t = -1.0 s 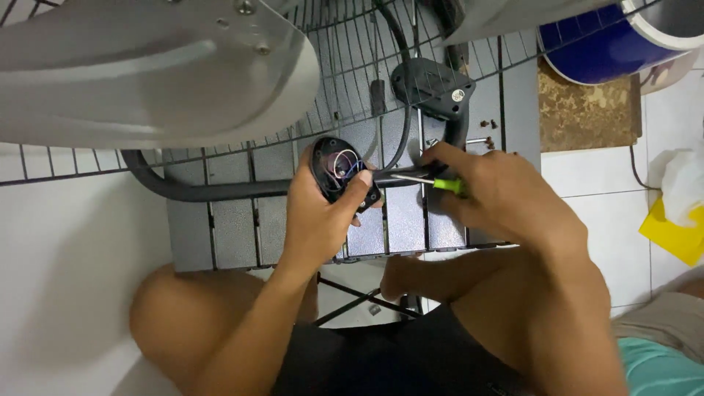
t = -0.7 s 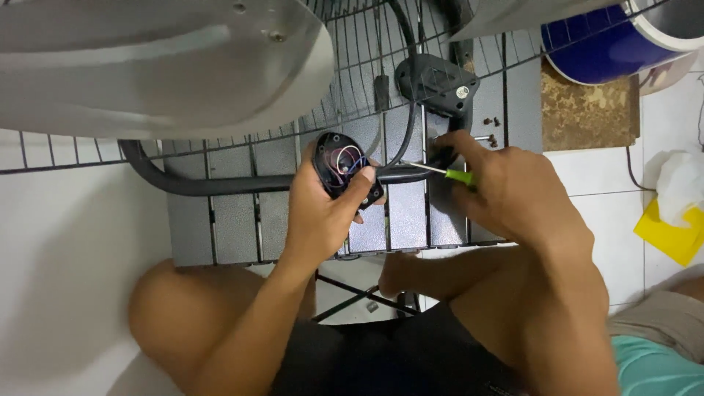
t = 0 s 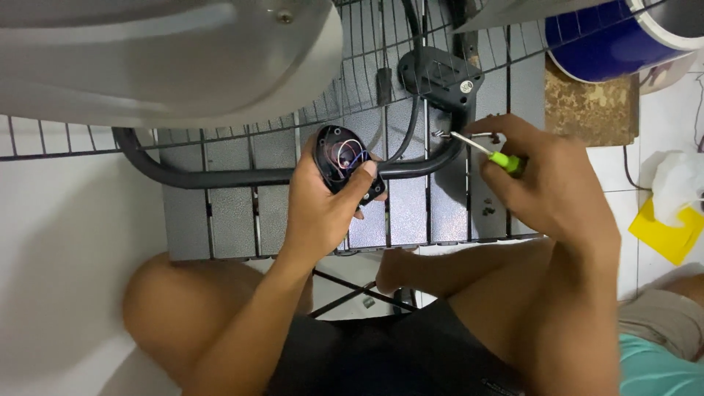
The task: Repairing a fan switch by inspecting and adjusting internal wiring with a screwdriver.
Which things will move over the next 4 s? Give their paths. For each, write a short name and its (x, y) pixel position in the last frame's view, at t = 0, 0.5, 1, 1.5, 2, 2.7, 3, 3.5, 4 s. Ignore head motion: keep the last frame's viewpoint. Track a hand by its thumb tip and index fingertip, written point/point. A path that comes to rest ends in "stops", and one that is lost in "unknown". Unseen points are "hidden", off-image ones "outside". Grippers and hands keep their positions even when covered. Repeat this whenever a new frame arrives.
black fan switch housing with wires: (347, 163) (344, 162) (342, 168) (343, 169) (343, 168) (336, 172) (339, 171) (338, 179) (344, 176)
green-handled screwdriver: (497, 158) (436, 133) (425, 124) (452, 125) (486, 172) (463, 171) (445, 170) (444, 170) (434, 171)
left hand: (370, 170)/(356, 149) (365, 161)/(353, 148) (368, 170)/(354, 149) (365, 178)/(350, 154) (365, 177)/(355, 151) (360, 182)/(358, 163) (361, 182)/(355, 156) (358, 189)/(364, 163) (364, 186)/(364, 167)
right hand: (489, 168)/(478, 130) (409, 158)/(420, 156) (422, 151)/(427, 143) (429, 159)/(429, 165) (420, 184)/(422, 177) (398, 183)/(401, 172) (387, 192)/(392, 183) stops

